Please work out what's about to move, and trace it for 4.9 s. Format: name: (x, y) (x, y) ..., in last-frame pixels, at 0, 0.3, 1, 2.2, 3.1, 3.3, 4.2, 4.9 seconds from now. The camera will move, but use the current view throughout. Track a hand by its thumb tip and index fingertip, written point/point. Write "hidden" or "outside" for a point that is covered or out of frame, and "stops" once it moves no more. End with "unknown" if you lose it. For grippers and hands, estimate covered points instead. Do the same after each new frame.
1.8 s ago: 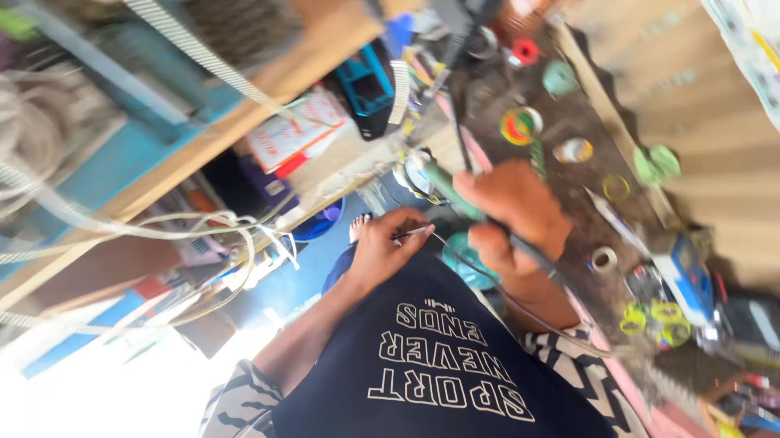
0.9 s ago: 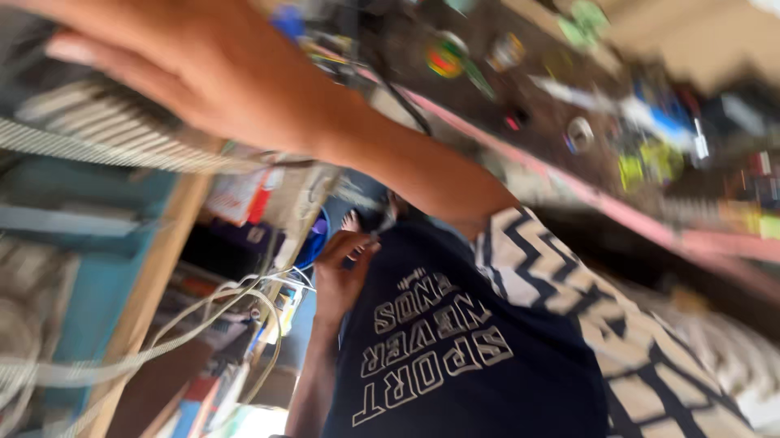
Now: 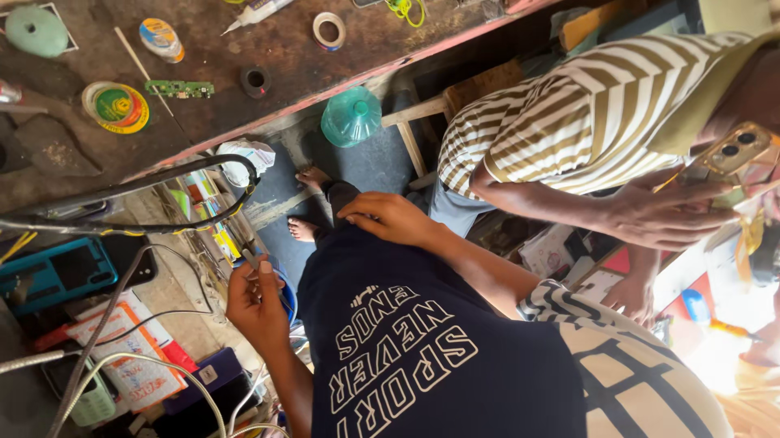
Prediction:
metal tweezers: (258, 266) (259, 283) (250, 250) (247, 105) (260, 80) (256, 87) (256, 93) (251, 94)
yellow-handled scissors: hidden hidden hidden (416, 246) (326, 104) (321, 95) (320, 92) (326, 95)
small black and red wire spool: (255, 82) (255, 82) (255, 82) (255, 82) (255, 82) (186, 29) (186, 31) (176, 29)
left hand: (264, 266)/(262, 262) (242, 260)/(240, 263) (250, 235)/(248, 236) (277, 103)/(263, 96) (274, 75)/(253, 46) (275, 82)/(252, 49) (275, 86)/(254, 54) (269, 81)/(246, 53)
right hand: (353, 221)/(342, 215) (381, 206)/(373, 202) (409, 202)/(410, 196) (427, 244)/(417, 249) (376, 130)/(348, 128) (368, 121)/(345, 121) (363, 113)/(344, 116) (370, 118)/(350, 116)

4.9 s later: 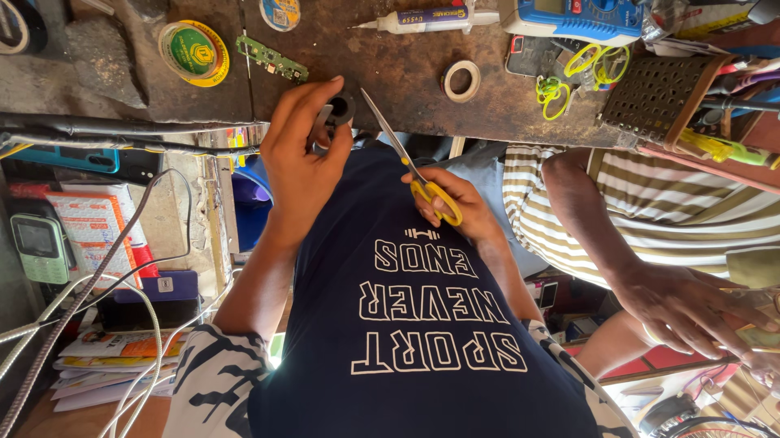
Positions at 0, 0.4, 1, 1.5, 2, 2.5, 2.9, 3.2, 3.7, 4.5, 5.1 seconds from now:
metal tweezers: (318, 127) (311, 127) (308, 127) (304, 129) (310, 129) (311, 126) (308, 127) (293, 126) (279, 132) (289, 154) (291, 155)
yellow-handled scissors: (414, 172) (455, 157) (488, 107) (411, 175) stops
small black and red wire spool: (339, 108) (336, 110) (330, 116) (337, 130) (325, 151) (312, 150) (306, 152) (290, 151) (269, 158) (271, 173) (273, 172)
white glue tube with needle nozzle: (429, 19) (429, 19) (429, 19) (429, 19) (429, 19) (429, 19) (429, 19) (414, 26) (423, 111) (417, 118) (410, 119)
small white tape roll: (461, 80) (461, 80) (489, 56) (479, 59) stops
left hand: (345, 117)/(338, 80) (349, 120)/(335, 83) (348, 123)/(334, 88) (356, 143)/(347, 101) (355, 152)/(353, 131) (362, 145)/(356, 142) (359, 145)/(355, 144) (350, 139)/(346, 139) (341, 136)/(334, 135) stops
right hand: (435, 198)/(407, 177) (462, 187)/(472, 155) (498, 146)/(511, 113) (395, 129)/(397, 98) (376, 136)/(377, 127) (374, 140)/(372, 129) (423, 74)/(421, 53) (423, 39)/(414, 4) (426, 118)/(426, 95) (423, 123)/(429, 100) (421, 124)/(428, 99)

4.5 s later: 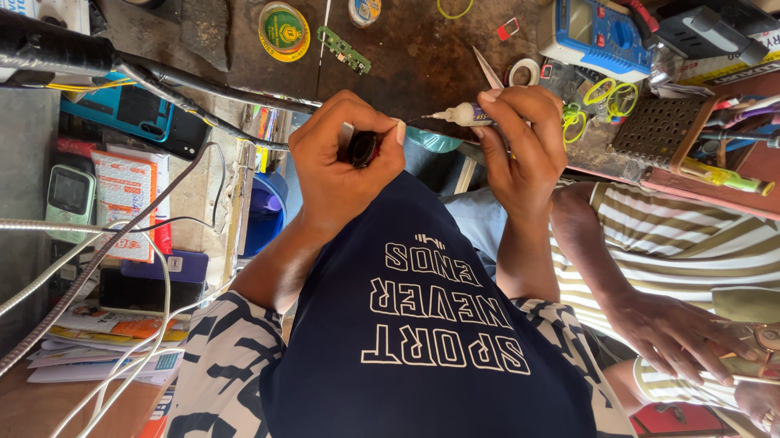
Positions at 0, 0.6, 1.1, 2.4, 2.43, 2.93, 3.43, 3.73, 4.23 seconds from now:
green-handled soldering iron: hidden hidden hidden hidden hidden hidden hidden (381, 140) (410, 158)
metal tweezers: (345, 136) (346, 138) (347, 138) (318, 126) (316, 126) (215, 230) (212, 244) (208, 256) (201, 287)
small black and red wire spool: (362, 147) (363, 147) (364, 147) (333, 144) (332, 147) (237, 237) (89, 365) (85, 351) (222, 271)
white glue tube with needle nozzle: (483, 114) (482, 114) (481, 114) (425, 41) stops
left hand: (400, 125)/(388, 125) (401, 126)/(389, 126) (403, 125)/(389, 126) (374, 133)/(365, 136) (370, 134)/(362, 137) (257, 218)/(250, 224) (112, 319)/(90, 334) (102, 287)/(74, 315) (264, 199)/(222, 225)
right hand: (470, 123)/(486, 99) (469, 123)/(486, 99) (468, 124)/(485, 99) (420, 69)/(421, 49) (414, 77)/(413, 58) unknown

